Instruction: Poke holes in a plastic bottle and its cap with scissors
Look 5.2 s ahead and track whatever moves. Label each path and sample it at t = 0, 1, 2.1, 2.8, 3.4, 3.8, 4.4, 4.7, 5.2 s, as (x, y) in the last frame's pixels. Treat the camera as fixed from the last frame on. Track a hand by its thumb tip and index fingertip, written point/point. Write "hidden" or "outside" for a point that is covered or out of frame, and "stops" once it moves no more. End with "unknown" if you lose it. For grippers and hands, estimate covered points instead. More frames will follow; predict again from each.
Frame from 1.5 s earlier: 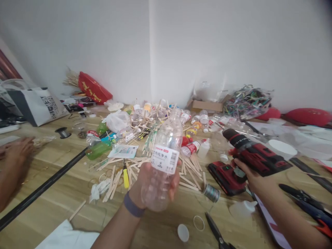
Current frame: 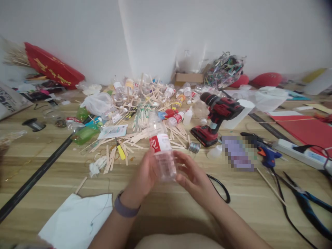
clear plastic bottle with red and white label: (162, 147) (158, 149) (153, 151) (153, 153) (153, 153) (154, 153) (153, 152) (152, 151) (150, 153)
left hand: (157, 146)/(172, 150) (155, 145)/(163, 148) (155, 150)/(161, 148) (158, 150)/(162, 150) (158, 150)/(160, 149) (157, 151)/(162, 150) (155, 149)/(162, 148) (154, 148)/(160, 147) (159, 153)/(155, 147)
right hand: (174, 176)/(173, 155) (164, 174)/(167, 155) (176, 170)/(172, 170) (176, 169)/(174, 170) (176, 169)/(173, 172) (178, 169)/(176, 174) (175, 167)/(175, 173) (176, 169)/(173, 170) (175, 170)/(176, 176)

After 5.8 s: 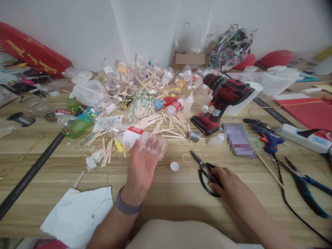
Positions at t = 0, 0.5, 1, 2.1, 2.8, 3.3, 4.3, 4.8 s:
clear plastic bottle with red and white label: (141, 140) (146, 141) (150, 144) (151, 144) (153, 145) (154, 145) (158, 147) (159, 148)
black scissors: (205, 172) (206, 184) (208, 190) (203, 180) (207, 182) (212, 182) (212, 183) (214, 186)
left hand: (139, 137)/(146, 135) (144, 140)/(150, 133) (147, 142)/(153, 134) (151, 145)/(156, 133) (151, 146)/(157, 133) (151, 145)/(158, 133) (154, 145)/(161, 133) (155, 147)/(166, 136)
right hand: (211, 177)/(212, 176) (201, 189)/(196, 167) (186, 196)/(185, 173) (184, 188)/(183, 172) (186, 182)/(184, 179) (185, 186)/(187, 175) (188, 189)/(190, 174) (188, 191)/(191, 180)

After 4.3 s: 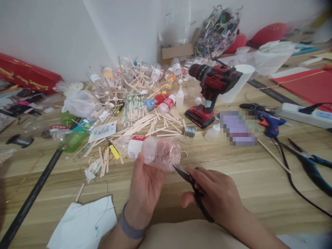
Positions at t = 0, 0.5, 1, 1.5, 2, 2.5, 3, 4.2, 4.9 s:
clear plastic bottle with red and white label: (148, 150) (149, 151) (148, 151) (148, 151) (146, 152) (148, 155) (143, 153) (154, 155) (146, 153)
black scissors: (195, 188) (195, 190) (201, 191) (195, 188) (196, 183) (197, 184) (187, 181) (193, 168) (190, 170)
left hand: (144, 149)/(151, 136) (145, 151)/(154, 139) (143, 150)/(150, 138) (143, 150)/(150, 140) (146, 153)/(149, 137) (130, 148)/(148, 143) (134, 148)/(148, 144) (145, 150)/(153, 141) (142, 151)/(149, 142)
right hand: (179, 192)/(184, 175) (180, 195)/(185, 181) (184, 200)/(189, 183) (181, 192)/(187, 178) (182, 185)/(190, 174) (180, 187)/(186, 172) (183, 182)/(178, 166) (189, 167)/(187, 154) (185, 170)/(182, 157)

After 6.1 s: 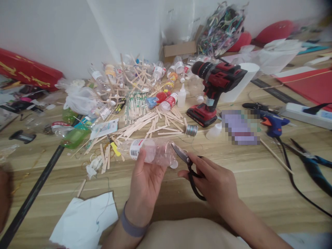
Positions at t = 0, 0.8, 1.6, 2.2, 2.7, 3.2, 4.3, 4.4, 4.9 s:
clear plastic bottle with red and white label: (147, 151) (151, 151) (138, 149) (146, 147) (144, 146) (141, 141) stops
black scissors: (190, 167) (192, 164) (215, 152) (215, 152) (215, 152) (215, 152) (215, 152) (215, 152) (219, 156)
white bottle cap: (174, 164) (174, 164) (174, 164) (198, 153) (182, 160) (175, 163) (178, 163) (177, 164) (176, 165)
left hand: (145, 148)/(149, 139) (151, 149)/(154, 140) (137, 149)/(144, 146) (142, 150)/(152, 149) (145, 148)/(147, 147) (141, 153)/(131, 144) (180, 166)/(175, 155) (181, 165)/(180, 157) (173, 165)/(179, 160)
right hand: (182, 171)/(186, 155) (183, 165)/(186, 156) (194, 160)/(190, 152) (199, 156)/(194, 150) (183, 162)/(179, 158) (175, 166)/(180, 166) (178, 166)/(182, 165) (177, 169)/(179, 167) (226, 155)/(222, 149)

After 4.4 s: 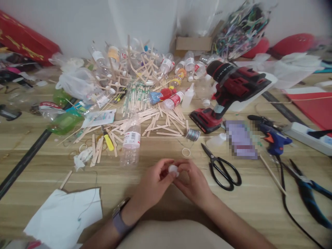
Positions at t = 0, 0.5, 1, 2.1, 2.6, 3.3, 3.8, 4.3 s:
black scissors: (218, 166) (217, 167) (217, 172) (228, 182) (221, 182) (202, 178) (182, 179) (179, 180)
white bottle cap: (173, 170) (171, 169) (168, 167) (167, 167) (167, 167) (170, 183) stops
left hand: (178, 172)/(177, 162) (168, 169)/(175, 164) (170, 169)/(175, 163) (162, 224)/(177, 217) (160, 183)/(161, 167) (169, 188)/(168, 184) unknown
right hand: (172, 174)/(174, 173) (224, 166)/(220, 159) (217, 178)/(214, 165) (206, 176)/(204, 183) (213, 178)/(202, 174) (197, 184)/(197, 189) (194, 182)/(191, 186) (196, 182)/(191, 187)

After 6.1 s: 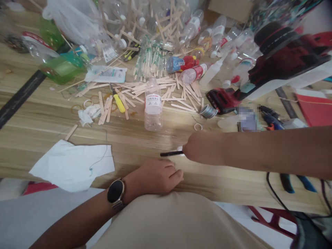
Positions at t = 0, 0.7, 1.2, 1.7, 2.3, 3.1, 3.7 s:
black scissors: (181, 152) (183, 148) (206, 152) (197, 150) (197, 145) (199, 147) (218, 145)
white bottle cap: (181, 150) (181, 150) (181, 148) (177, 152) (176, 145) (182, 141) (189, 141)
left hand: (181, 175)/(174, 177) (182, 176)/(175, 177) (173, 154)/(168, 148) (184, 150)/(180, 160) (185, 145)/(179, 158) (192, 147)/(192, 129) (194, 130)/(196, 148)
right hand: (193, 157)/(200, 160) (183, 159)/(197, 159) (191, 148)/(202, 159) (199, 153)/(201, 161) (197, 149)/(202, 158) (197, 145)/(199, 151) (193, 141)/(189, 139)

